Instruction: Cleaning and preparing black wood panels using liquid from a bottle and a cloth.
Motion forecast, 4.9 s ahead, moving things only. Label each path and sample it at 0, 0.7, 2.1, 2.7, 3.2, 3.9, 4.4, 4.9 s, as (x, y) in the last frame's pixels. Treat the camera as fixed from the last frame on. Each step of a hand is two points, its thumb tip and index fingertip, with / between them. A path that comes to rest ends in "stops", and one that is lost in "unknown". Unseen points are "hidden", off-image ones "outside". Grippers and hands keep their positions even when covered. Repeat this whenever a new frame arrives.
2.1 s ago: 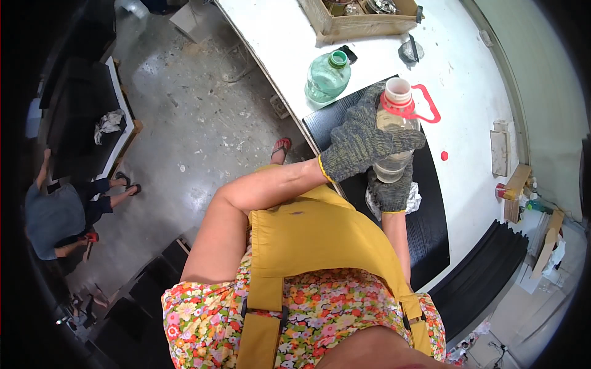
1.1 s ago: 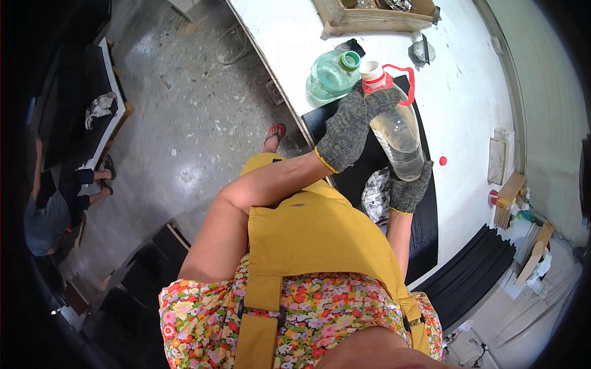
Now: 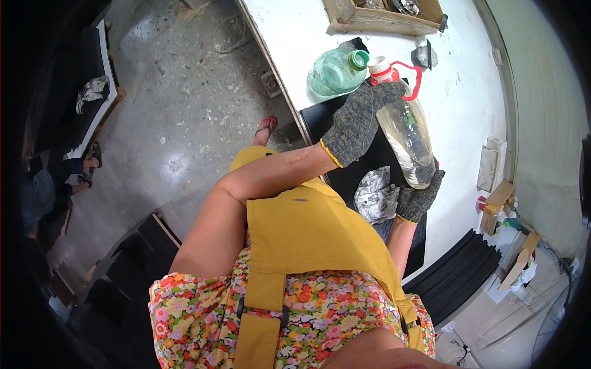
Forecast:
left hand: (384, 105)/(402, 93) (383, 107)/(397, 89) (390, 109)/(394, 90) (391, 110)/(396, 90) stops
right hand: (441, 172)/(430, 156) (448, 178)/(439, 161) (452, 180)/(445, 163) unknown

